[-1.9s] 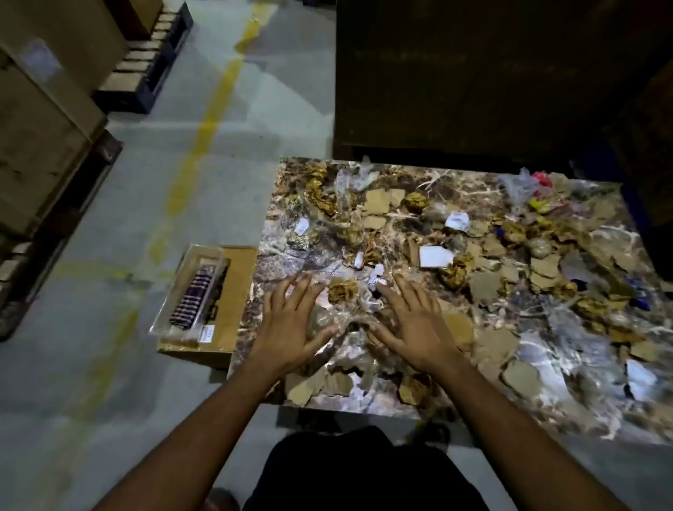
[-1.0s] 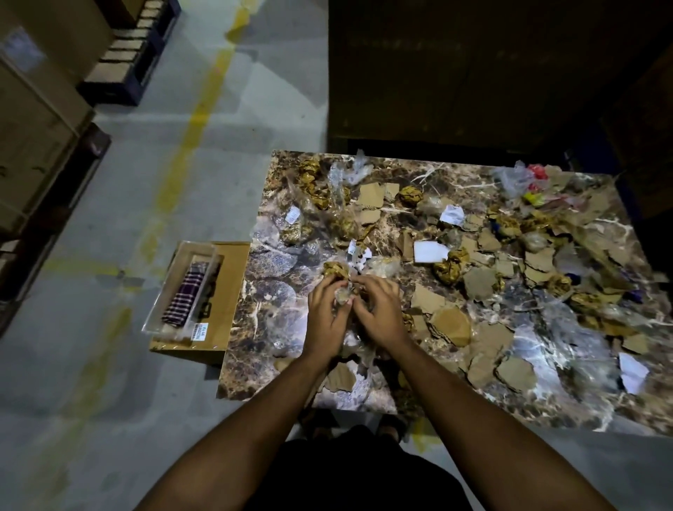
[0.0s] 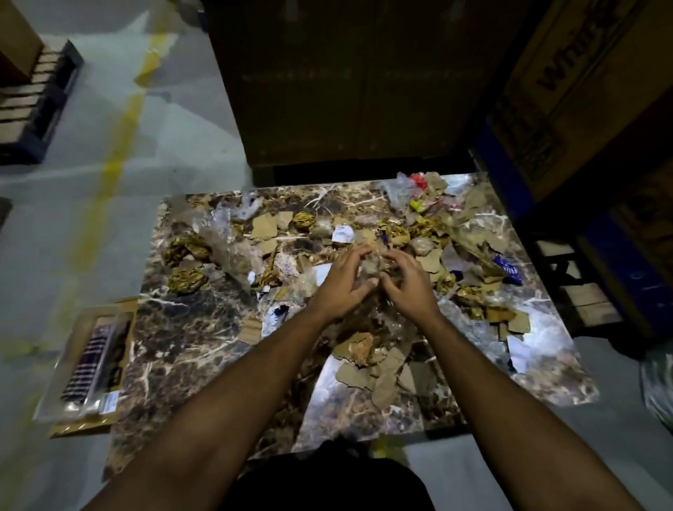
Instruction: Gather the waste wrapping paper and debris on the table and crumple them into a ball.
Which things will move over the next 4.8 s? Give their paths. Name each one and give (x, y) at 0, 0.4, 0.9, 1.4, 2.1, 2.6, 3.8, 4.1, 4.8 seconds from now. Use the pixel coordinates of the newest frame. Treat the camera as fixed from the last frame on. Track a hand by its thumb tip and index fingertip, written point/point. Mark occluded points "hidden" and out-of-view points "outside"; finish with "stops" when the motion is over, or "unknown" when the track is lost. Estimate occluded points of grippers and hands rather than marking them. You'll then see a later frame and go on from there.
pile of cardboard, tape and plastic scraps: (370, 279) (355, 278) (289, 257) (266, 260) (267, 266) (270, 265) (330, 304) (333, 307) (327, 317)
left hand: (375, 278)/(371, 249) (335, 278)/(332, 243) (238, 249)/(234, 228) (239, 255)/(233, 229) (238, 268)/(233, 243) (245, 269)/(235, 242) (305, 317)/(284, 278) (221, 366)/(194, 344) (279, 355)/(244, 343)
right hand: (382, 276)/(382, 258) (386, 264)/(388, 249) (331, 221)/(342, 219) (285, 256)/(280, 238) (291, 266)/(289, 251) (288, 258)/(293, 247) (333, 308)/(335, 272) (332, 309)/(334, 274) (328, 305)/(330, 274)

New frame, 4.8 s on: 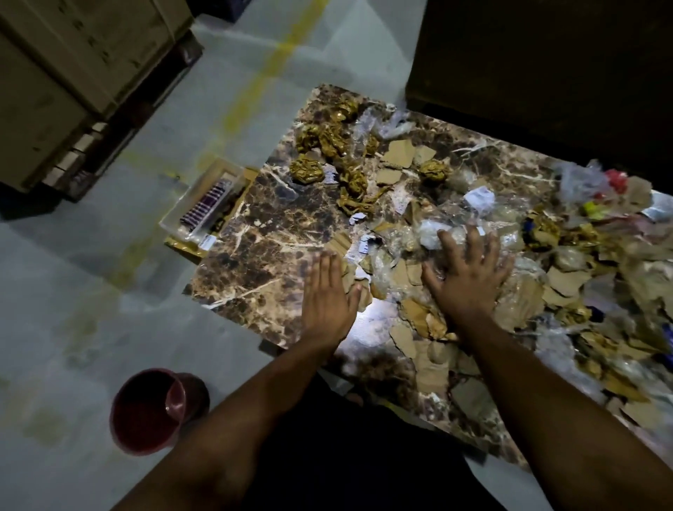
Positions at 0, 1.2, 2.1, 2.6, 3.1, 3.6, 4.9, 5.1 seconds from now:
pile of cardboard, tape and plastic scraps: (421, 274) (435, 231) (425, 238) (479, 254) (485, 233) (458, 232) (422, 239) (428, 241)
left hand: (357, 281)/(332, 252) (331, 129)/(331, 104) (379, 207)/(384, 192) (481, 256)/(491, 230) (489, 271)/(490, 231) (434, 232)/(449, 194) (381, 229)/(383, 211) (380, 217)/(382, 209)
right hand: (428, 263)/(447, 234) (437, 256)/(458, 229) (432, 254)/(455, 225) (439, 281)/(466, 271) (479, 221)/(508, 190) (433, 249)/(460, 232) (426, 244)/(456, 230) (426, 245)/(455, 229)

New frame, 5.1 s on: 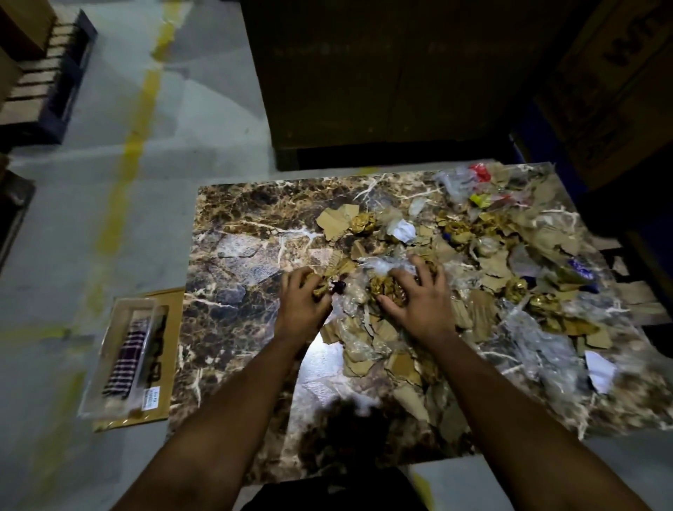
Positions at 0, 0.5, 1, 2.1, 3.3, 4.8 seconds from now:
pile of cardboard, tape and plastic scraps: (379, 293) (416, 280) (435, 281) (470, 302) (461, 286) (437, 273)
left hand: (328, 294)/(322, 283) (411, 296)/(423, 274) (421, 287)/(420, 263) (417, 294)/(426, 264) (438, 289)/(431, 260) (446, 303)/(429, 278)
right hand: (380, 299)/(393, 270) (398, 302)/(428, 241) (435, 304)/(455, 237) (507, 328)/(527, 297) (463, 307)/(464, 279) (444, 195)/(455, 171)

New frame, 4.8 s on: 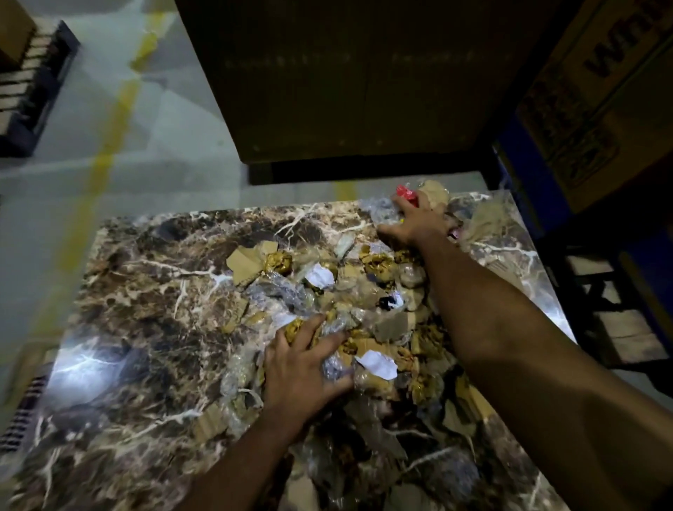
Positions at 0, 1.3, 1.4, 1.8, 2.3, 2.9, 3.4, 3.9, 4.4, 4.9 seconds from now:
pile of cardboard, tape and plastic scraps: (357, 327) (334, 358) (333, 358) (336, 357) (355, 354) (367, 354) (366, 354) (351, 364) (335, 368) (350, 369)
red wrapper: (407, 196) (320, 332) (323, 334) (327, 345) (351, 344) (355, 350) (355, 350) (335, 338) hidden hidden
blue printed wrapper: (540, 351) (540, 351) (540, 351) (540, 351) (540, 351) (540, 351) (503, 349) (427, 418) (400, 387) hidden
long brown tape strip: hidden hidden hidden hidden (493, 341) (458, 275) (442, 326) (377, 461) (347, 477) (347, 477)
crumpled clear plastic wrap: (381, 211) (317, 358) (319, 361) (328, 361) (341, 356) (339, 356) (340, 356) (337, 356) hidden hidden
left hand: (352, 373)/(341, 336) (359, 400)/(328, 325) (355, 398)/(323, 326) (335, 366)/(324, 315) (362, 362)/(345, 313) (366, 362)/(348, 322) (369, 363)/(348, 321) (357, 357)/(330, 319) (319, 352)/(324, 317) (365, 367)/(350, 332)
right hand: (377, 230)/(393, 201) (325, 364)/(326, 338) (326, 365)/(329, 339) (330, 370)/(334, 336) (339, 375)/(373, 285) (425, 332)/(452, 283) (416, 322)/(417, 311) (345, 340)/(340, 326) (323, 345)/(321, 326) (383, 320)/(386, 292)

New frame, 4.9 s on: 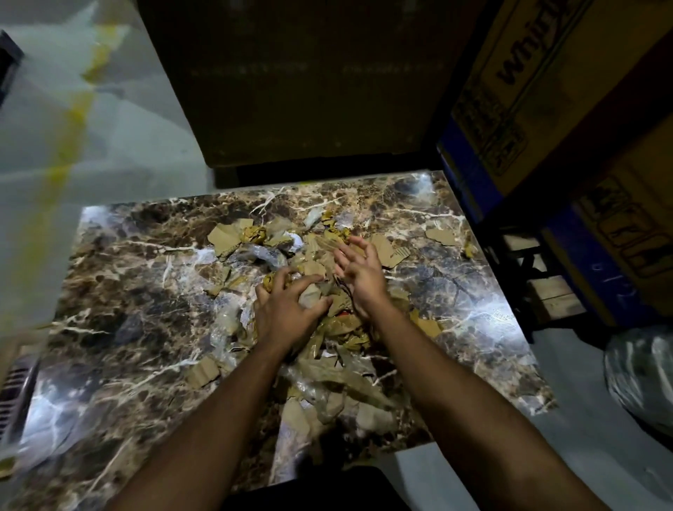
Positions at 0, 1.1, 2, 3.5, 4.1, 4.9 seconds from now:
pile of cardboard, tape and plastic scraps: (321, 306) (319, 305) (321, 316) (292, 313) (291, 306) (310, 292)
blue printed wrapper: hidden (355, 279) (290, 332) stops
long brown tape strip: (331, 374) (331, 374) (331, 374) (333, 354) (341, 339) (341, 339)
left hand: (333, 299)/(319, 277) (331, 297)/(320, 277) (318, 297)/(279, 255) (257, 405)/(219, 338) (229, 398)/(205, 355) (225, 245)/(219, 238)
right hand: (345, 265)/(345, 243) (362, 258)/(356, 246) (432, 290)/(429, 280) (292, 428)/(370, 370) (333, 441)/(369, 412) (383, 228)/(373, 221)

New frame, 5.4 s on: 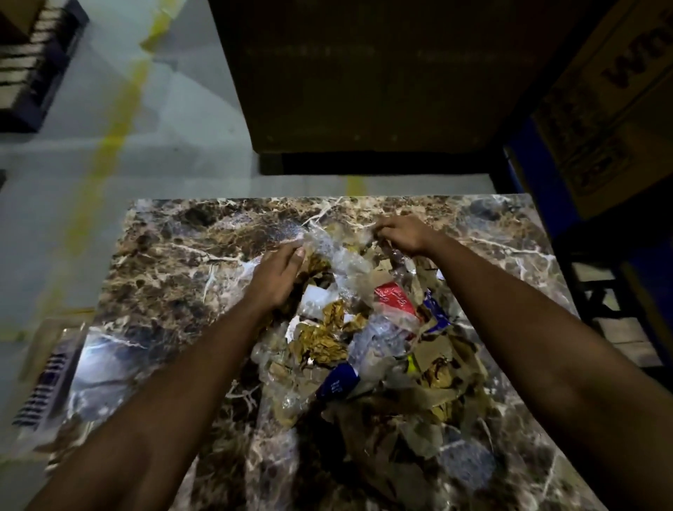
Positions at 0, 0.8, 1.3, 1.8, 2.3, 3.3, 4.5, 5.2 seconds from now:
pile of cardboard, tape and plastic scraps: (363, 332) (362, 333) (363, 333) (364, 334) (360, 339) (367, 346) (362, 337) (362, 358)
long brown tape strip: (394, 400) (394, 400) (394, 400) (394, 400) (394, 400) (380, 406) (392, 392) (385, 397)
left hand: (300, 250)/(302, 245) (307, 228)/(322, 227) (267, 275)/(279, 267) (260, 311)/(264, 290) (295, 386)/(269, 340) (332, 455)/(340, 435) (280, 404)/(296, 372) (290, 384)/(299, 336)
right hand: (380, 232)/(374, 231) (392, 232)/(384, 238) (432, 264)/(427, 257) (445, 305)/(445, 300) (440, 407)/(459, 348) (415, 461)/(430, 422) (477, 358)/(491, 336) (478, 408)/(478, 374)

